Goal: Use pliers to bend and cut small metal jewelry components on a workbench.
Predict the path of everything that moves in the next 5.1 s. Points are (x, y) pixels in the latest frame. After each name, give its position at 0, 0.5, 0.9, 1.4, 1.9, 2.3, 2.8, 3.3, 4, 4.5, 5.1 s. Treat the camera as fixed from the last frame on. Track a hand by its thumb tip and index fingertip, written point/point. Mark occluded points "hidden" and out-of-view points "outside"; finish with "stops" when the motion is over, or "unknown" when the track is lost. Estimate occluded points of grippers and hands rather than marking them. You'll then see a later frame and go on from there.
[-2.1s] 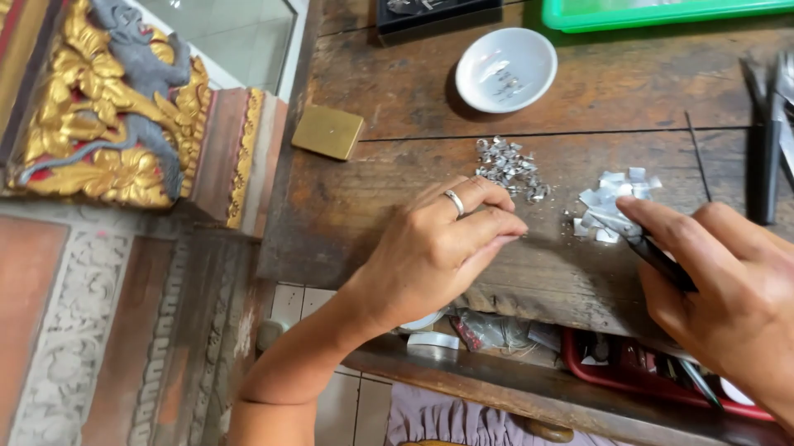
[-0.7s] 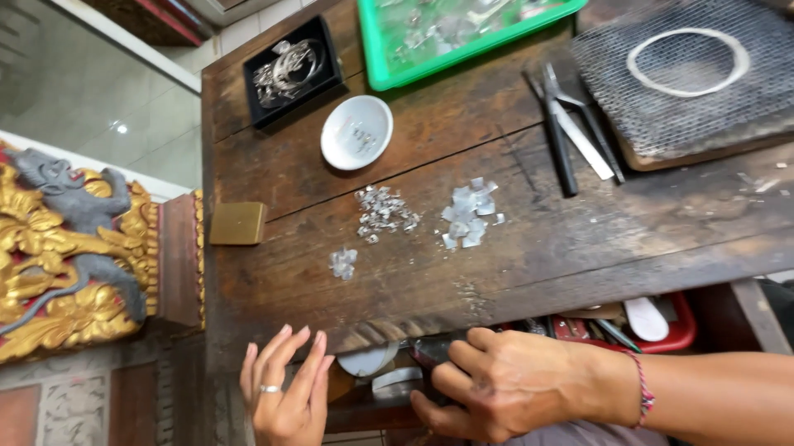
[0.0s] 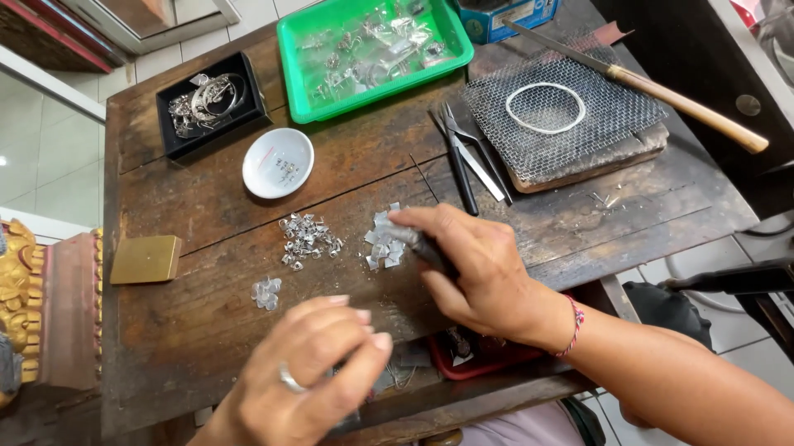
black-handled metal snips: (428, 249) (398, 274) (401, 285) (397, 322) (439, 259) (437, 256) (435, 258) (445, 245) (439, 249) (438, 253) (443, 257)
left hand: (365, 373)/(386, 351) (406, 359)/(422, 346) (400, 331)/(417, 320) (365, 284)/(366, 279) (366, 281)/(351, 256) (369, 282)/(351, 260) (373, 284)/(359, 275) (372, 273)/(352, 252) (372, 274)/(352, 252) (374, 275)/(367, 262) (377, 279)/(359, 257)
right hand: (432, 257)/(397, 219) (410, 270)/(384, 249) (417, 283)/(405, 264) (413, 299)/(393, 288) (452, 257)/(417, 237) (448, 254)/(417, 235) (451, 257)/(413, 238) (446, 240)/(420, 226) (431, 243)/(415, 231) (435, 247)/(414, 237) (440, 248)/(415, 238)

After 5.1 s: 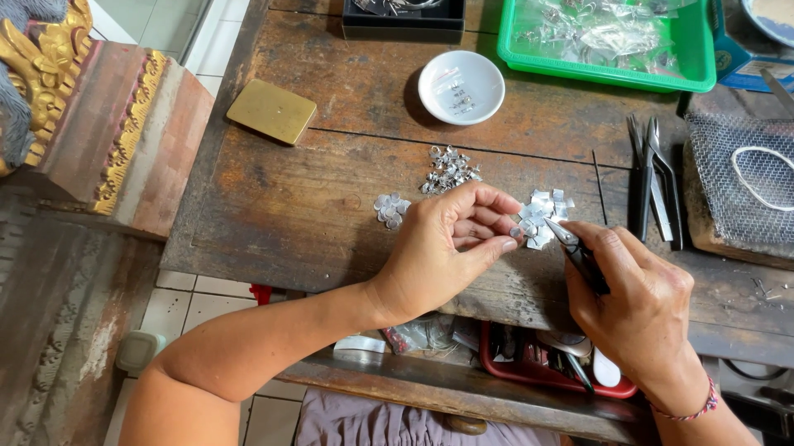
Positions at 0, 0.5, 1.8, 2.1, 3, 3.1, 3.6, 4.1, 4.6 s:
black-handled metal snips: (582, 258) (583, 257) (556, 273) (558, 276) stops
right hand: (579, 248)/(565, 227) (581, 250)/(566, 218) (555, 268)/(537, 231) (559, 270)/(534, 233) (559, 274)/(534, 235) (559, 273)/(534, 234) (559, 276)/(534, 236) (559, 275)/(536, 236) (562, 281)/(535, 235)

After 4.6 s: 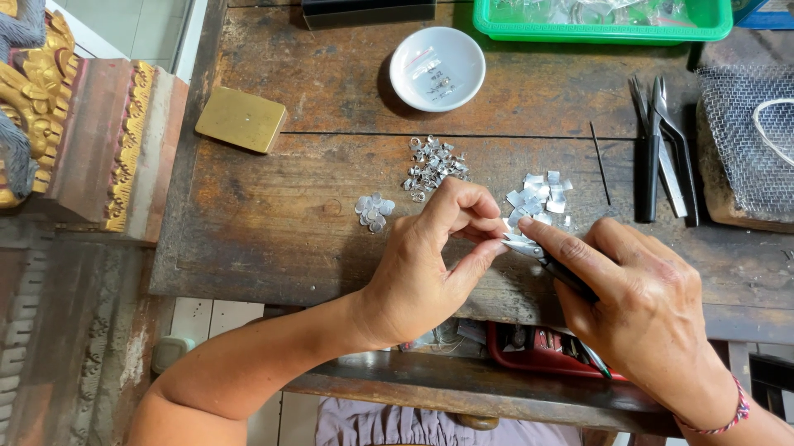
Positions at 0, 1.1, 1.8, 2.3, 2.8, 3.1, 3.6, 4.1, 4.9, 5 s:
black-handled metal snips: (560, 269) (558, 270) (558, 273) (559, 250) (552, 252) (566, 270) (527, 337) (499, 346) (512, 335) (513, 338)
left hand: (498, 244)/(487, 222) (492, 236)/(488, 221) (497, 242)/(483, 218) (480, 235)/(467, 207) (461, 225)/(466, 224) (385, 236)/(401, 222) (342, 228)/(369, 203) (365, 233)/(377, 220) (531, 203)/(507, 214) (538, 204)/(530, 213)
right hand: (562, 267)/(527, 221) (566, 269)/(529, 223) (566, 273)/(527, 225) (567, 263)/(543, 204) (558, 263)/(540, 209) (567, 259)/(543, 223) (516, 331)/(490, 301) (499, 322)/(468, 318) (521, 314)/(487, 301) (523, 317)/(488, 303)

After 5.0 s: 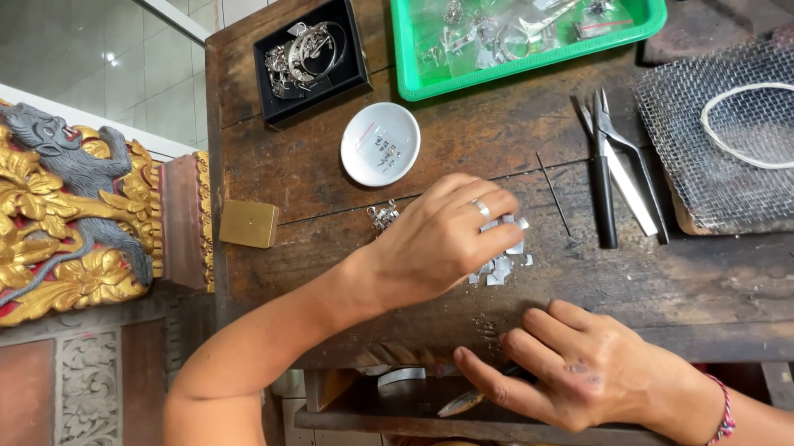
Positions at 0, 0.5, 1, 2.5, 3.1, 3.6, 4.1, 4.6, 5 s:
black-handled metal snips: (491, 387) (505, 336) (591, 258) (575, 273) (573, 284) (572, 288) (553, 262) (554, 265) (526, 282)
small square silver sheet piece: hidden hidden (469, 236) (509, 269) (510, 286) (512, 295) (460, 223) (453, 226) (451, 236)
left hand: (506, 224)/(501, 234) (492, 220)/(500, 231) (464, 242)/(478, 225) (498, 281)/(499, 280) (494, 292)/(490, 305) (500, 304)/(500, 309) (455, 228)/(455, 239) (447, 238)/(444, 245) (443, 246)/(444, 260)
right hand: (501, 360)/(462, 348) (510, 324)/(469, 308) (562, 240)/(548, 216) (537, 267)/(536, 249) (531, 279)/(539, 290) (526, 289)/(542, 301) (518, 291)/(507, 270) (521, 301)/(510, 267) (498, 309)/(488, 295)

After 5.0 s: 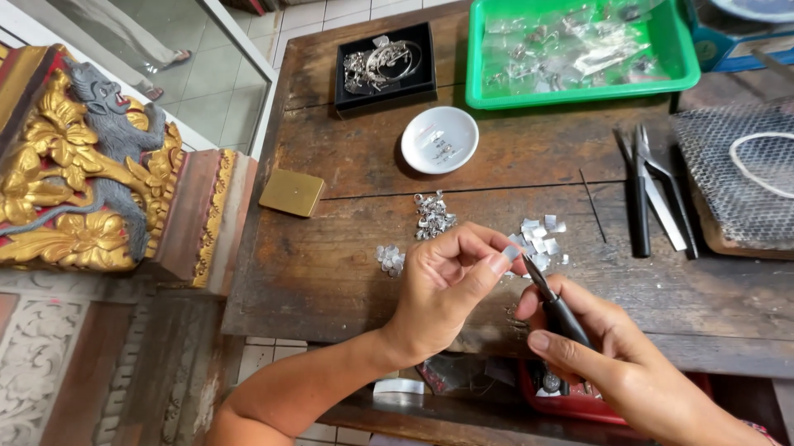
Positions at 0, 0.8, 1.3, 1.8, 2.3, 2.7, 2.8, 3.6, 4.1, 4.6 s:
black-handled metal snips: (560, 316) (566, 325) (567, 326) (570, 319) (561, 322) (564, 320) (564, 321) (564, 326) stops
small square silver sheet piece: (511, 253) (520, 277) (518, 275) (520, 264) (515, 274) (516, 273) (515, 272) (511, 280) (507, 288) (508, 288)
left hand: (504, 260)/(500, 274) (514, 283)/(503, 296) (514, 278)/(501, 292) (509, 268)/(514, 267) (512, 277)/(499, 287) (510, 275)/(503, 283) (508, 274)/(504, 280) (504, 280)/(494, 291) (500, 287)/(490, 297) (502, 289)/(490, 297)
right hand: (530, 338)/(520, 324) (535, 345)/(519, 331) (535, 345)/(538, 346) (539, 340)/(544, 339) (535, 347)/(531, 340) (539, 349)/(538, 340) (540, 350)/(541, 340) (535, 347)/(526, 344) (535, 351)/(524, 346) (543, 360)/(529, 354)

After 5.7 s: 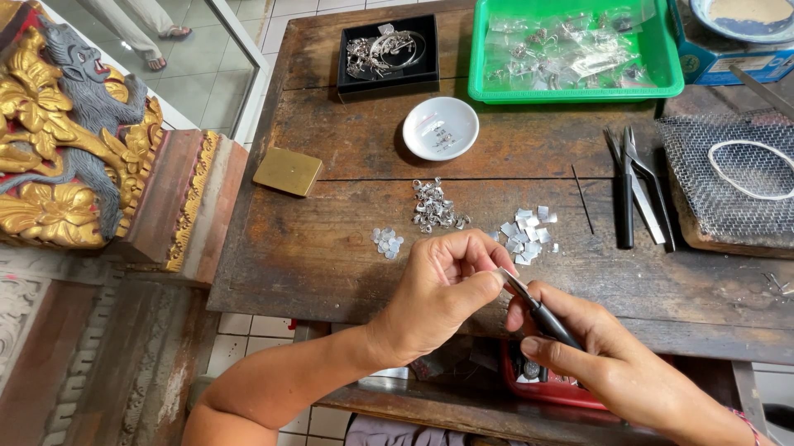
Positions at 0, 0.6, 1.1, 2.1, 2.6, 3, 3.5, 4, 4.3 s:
black-handled metal snips: (551, 325) (547, 331) (552, 322) (544, 334) (538, 339) (539, 344) (552, 341) (569, 387) (563, 394)
small square silver sheet piece: (502, 275) (499, 281) (508, 270) (499, 275) (497, 286) (497, 290) (505, 283) (555, 326) (550, 332)
left hand: (499, 280)/(488, 287) (495, 285)/(484, 291) (504, 274)/(498, 278) (498, 281)/(487, 285) (494, 289)/(481, 297) (493, 296)/(479, 301) (501, 288)/(492, 293) (542, 333)/(542, 328) (546, 337)/(529, 343)
right hand: (523, 342)/(516, 341) (525, 358)/(522, 351) (526, 350)/(525, 343) (514, 356)/(513, 351) (511, 362)/(508, 356) (519, 375)/(517, 365) (528, 370)/(530, 362) (531, 398)/(542, 392) (528, 402)/(534, 398)

